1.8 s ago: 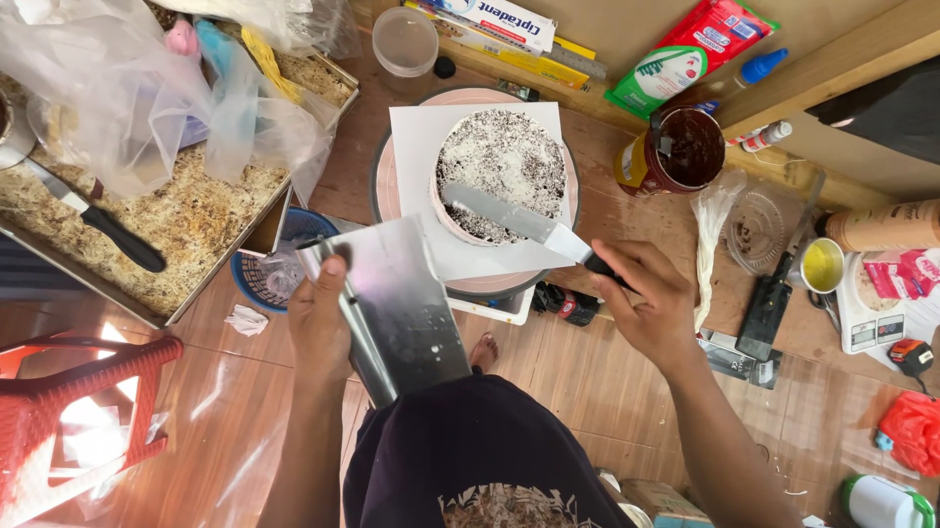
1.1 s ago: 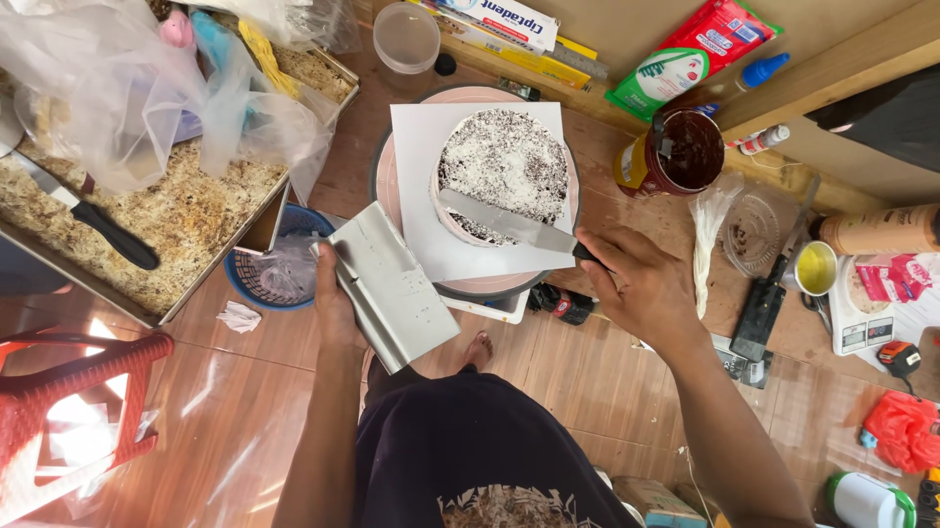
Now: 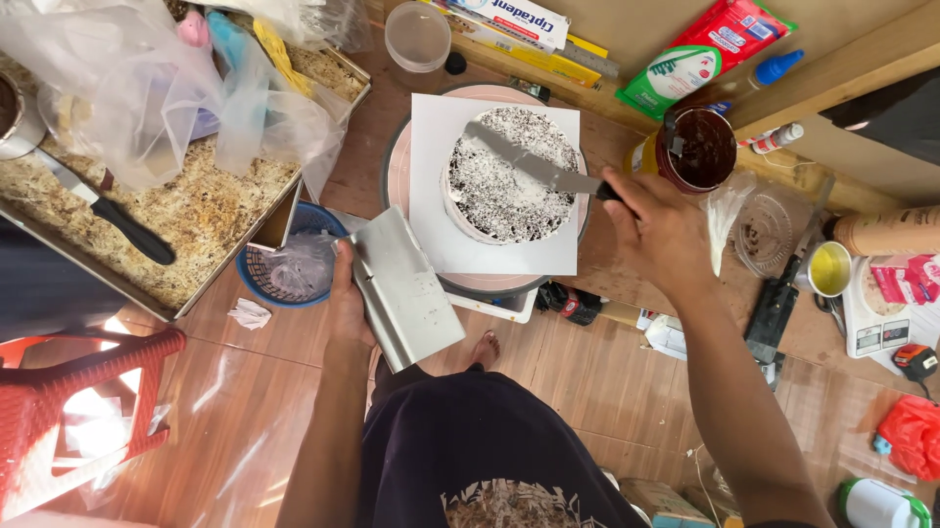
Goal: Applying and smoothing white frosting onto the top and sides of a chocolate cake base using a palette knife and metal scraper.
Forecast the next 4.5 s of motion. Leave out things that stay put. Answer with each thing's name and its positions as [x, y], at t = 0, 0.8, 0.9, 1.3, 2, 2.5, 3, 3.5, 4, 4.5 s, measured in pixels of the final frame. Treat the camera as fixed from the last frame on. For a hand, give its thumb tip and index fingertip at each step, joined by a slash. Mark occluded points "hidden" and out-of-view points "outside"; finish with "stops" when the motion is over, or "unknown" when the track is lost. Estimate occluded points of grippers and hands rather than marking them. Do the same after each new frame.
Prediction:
black-handled palette knife: [549, 173] [527, 205] [527, 199] [536, 185] [535, 204] [519, 198] [520, 193] [549, 189] [533, 194] [541, 168]
metal cake scraper: [401, 287] [405, 284] [404, 285] [397, 281] [389, 280] [405, 297] [387, 273] [393, 292] [389, 293] [374, 285]
frosted chocolate cake on white square board: [511, 175] [514, 174] [512, 175] [511, 175] [510, 178] [504, 180] [499, 181] [493, 188] [504, 171] [498, 172]
left hand: [335, 244]/[387, 236] [345, 241]/[383, 237] [343, 242]/[381, 239] [333, 238]/[372, 235] [315, 250]/[353, 237] [339, 259]/[378, 248] [315, 238]/[362, 227] [330, 239]/[372, 243] [332, 239]/[373, 240] [311, 238]/[372, 237]
right hand: [607, 207]/[606, 176] [585, 226]/[578, 196] [588, 224]/[580, 194] [590, 224]/[585, 193] [592, 226]/[585, 198] [579, 219]/[573, 189] [578, 226]/[573, 196] [595, 226]/[594, 196] [593, 230]/[596, 199] [589, 216]/[588, 181]

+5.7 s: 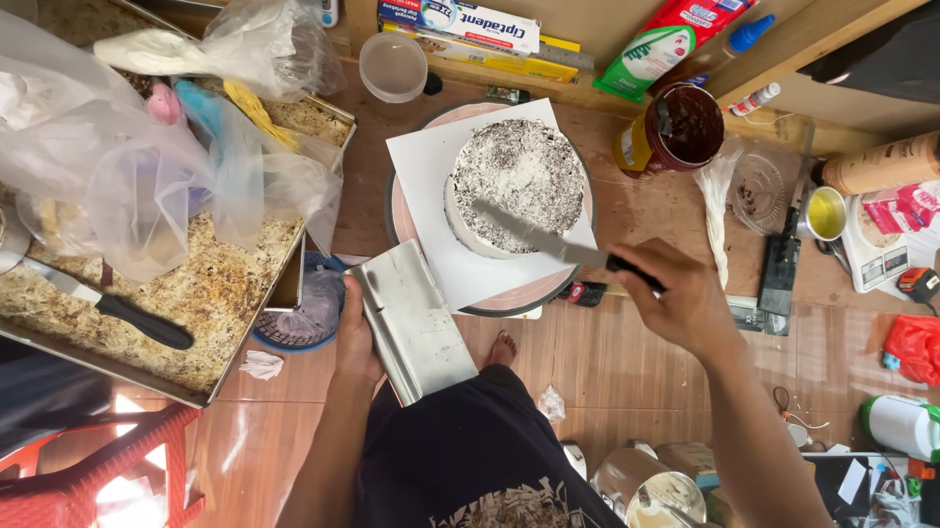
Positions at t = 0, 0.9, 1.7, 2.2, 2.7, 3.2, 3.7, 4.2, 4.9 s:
black-handled palette knife: [561, 248] [561, 297] [602, 234] [595, 79] [537, 74] [487, 133] [537, 196] [577, 156] [555, 174]
metal cake scraper: [411, 323] [414, 344] [401, 317] [430, 330] [426, 330] [412, 315] [413, 322] [399, 312] [392, 306]
round pink cake turntable: [492, 205] [492, 212] [501, 211] [490, 211] [478, 206] [471, 208] [469, 204] [487, 211] [484, 208]
left hand: [345, 279]/[386, 272] [351, 302]/[390, 296] [339, 280]/[381, 272] [358, 290]/[396, 278] [357, 288]/[402, 282] [341, 275]/[377, 267] [340, 281]/[370, 273] [322, 281]/[363, 269] [316, 272]/[361, 260]
right hand: [627, 268]/[621, 240] [618, 329]/[619, 302] [657, 269]/[656, 241] [667, 49]/[681, 46] [574, 26]/[580, 10] [517, 80]/[549, 56] [575, 166]/[558, 135] [635, 159]/[632, 140] [614, 181]/[610, 155]

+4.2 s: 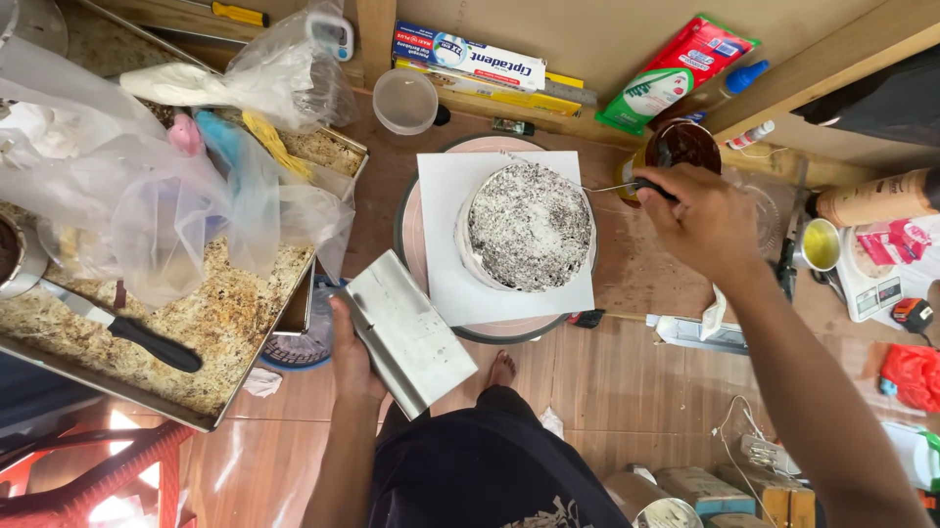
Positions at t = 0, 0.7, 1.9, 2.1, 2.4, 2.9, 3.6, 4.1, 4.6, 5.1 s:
black-handled palette knife: [585, 189] [563, 205] [579, 197] [563, 199] [482, 265] [582, 203] [541, 164] [525, 181] [496, 205] [539, 174]
metal cake scraper: [404, 333] [398, 328] [413, 340] [403, 341] [422, 357] [393, 348] [422, 344] [404, 340] [393, 331] [416, 334]
frosted chocolate cake on white square board: [526, 227] [522, 224] [521, 228] [521, 229] [517, 229] [517, 229] [515, 231] [511, 233] stops
left hand: [330, 303]/[369, 290] [326, 295]/[367, 281] [341, 306]/[374, 296] [332, 309]/[370, 293] [347, 297]/[405, 291] [322, 309]/[381, 294] [349, 304]/[389, 288] [327, 310]/[371, 287] [319, 304]/[369, 283] [339, 307]/[384, 285]
right hand: [641, 195]/[638, 177] [621, 215]/[618, 190] [627, 199]/[629, 182] [622, 204]/[621, 183] [551, 275]/[544, 244] [653, 212]/[653, 187] [584, 130]/[599, 117] [574, 151]/[595, 131] [538, 167]/[552, 146] [605, 145]/[598, 126]

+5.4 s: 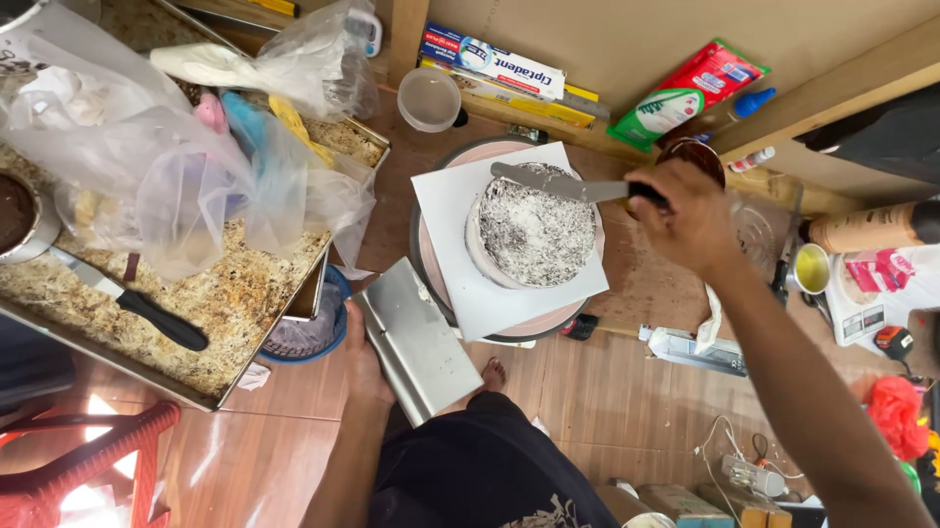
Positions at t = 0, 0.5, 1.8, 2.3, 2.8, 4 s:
black-handled palette knife: [576, 188] [585, 206] [584, 132] [539, 132] [516, 197] [570, 234]
metal cake scraper: [416, 342] [429, 358] [445, 360] [441, 353] [425, 336] [431, 354]
left hand: [345, 304]/[391, 290] [362, 313]/[409, 302] [381, 315]/[430, 312] [376, 310]/[421, 303] [355, 293]/[396, 285] [370, 308]/[403, 300]
right hand: [633, 201]/[631, 181] [642, 227]/[642, 207] [654, 91]/[651, 80] [566, 85]/[575, 73] [550, 159]/[557, 141] [627, 249]/[630, 228]

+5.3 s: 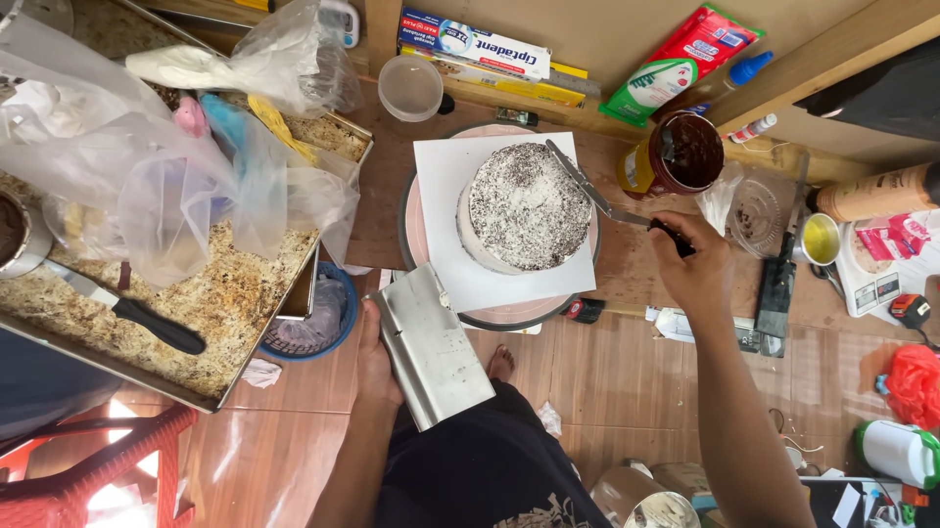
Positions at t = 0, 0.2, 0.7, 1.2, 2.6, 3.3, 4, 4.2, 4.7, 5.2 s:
black-handled palette knife: [611, 211] [614, 202] [611, 214] [608, 242] [606, 144] [550, 112] [574, 154] [557, 146] [542, 241] [556, 199]
metal cake scraper: [429, 346] [429, 348] [428, 348] [425, 348] [421, 340] [423, 347] [425, 347] [423, 342] [423, 341] [410, 321]
left hand: [365, 302]/[407, 294] [365, 303]/[409, 295] [364, 305]/[406, 295] [359, 305]/[400, 293] [347, 302]/[393, 287] [350, 308]/[403, 296] [356, 301]/[397, 294] [357, 297]/[403, 291] [356, 299]/[391, 293] [343, 288]/[388, 273]
right hand: [656, 231]/[659, 216] [659, 229]/[665, 212] [658, 249]/[661, 232] [658, 268]/[663, 252] [667, 127]/[668, 114] [582, 68]/[588, 48] [631, 118]/[632, 103] [614, 116]/[616, 97] [600, 226]/[595, 210] [604, 216]/[604, 198]

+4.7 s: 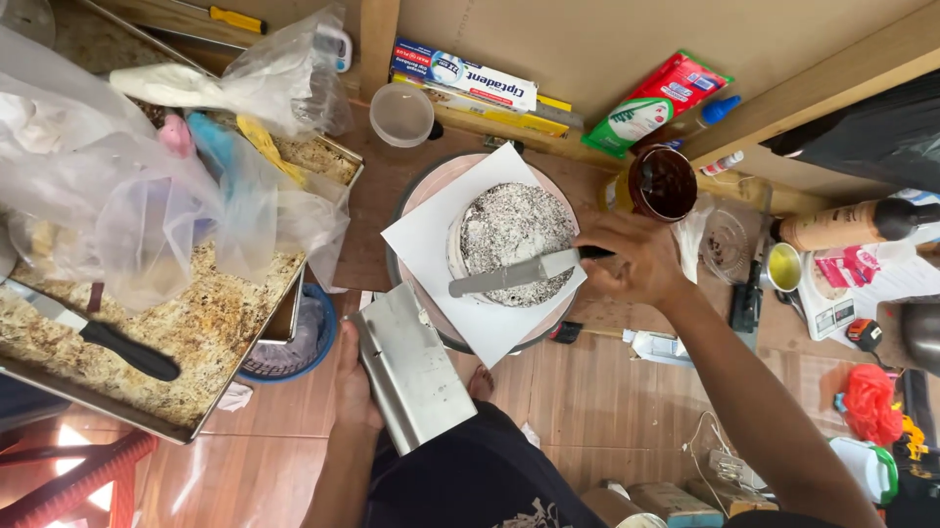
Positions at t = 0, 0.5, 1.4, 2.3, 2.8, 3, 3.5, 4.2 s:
black-handled palette knife: [532, 270] [545, 229] [558, 187] [501, 241] [548, 206] [531, 244] [543, 271] [590, 249]
metal cake scraper: [411, 367] [399, 347] [393, 337] [415, 346] [411, 365] [407, 358] [405, 357] [382, 383]
left hand: [344, 326]/[378, 318] [332, 315]/[376, 298] [322, 305]/[372, 289] [346, 309]/[386, 299] [339, 326]/[374, 310] [338, 325]/[379, 311] [339, 324]/[380, 306] [312, 353]/[355, 330]
right hand: [587, 256]/[582, 241] [591, 246]/[590, 229] [616, 176]/[620, 162] [548, 211]/[548, 189] [602, 208]/[604, 196] [585, 240]/[582, 221] [594, 262]/[589, 244] [636, 270]/[640, 255]

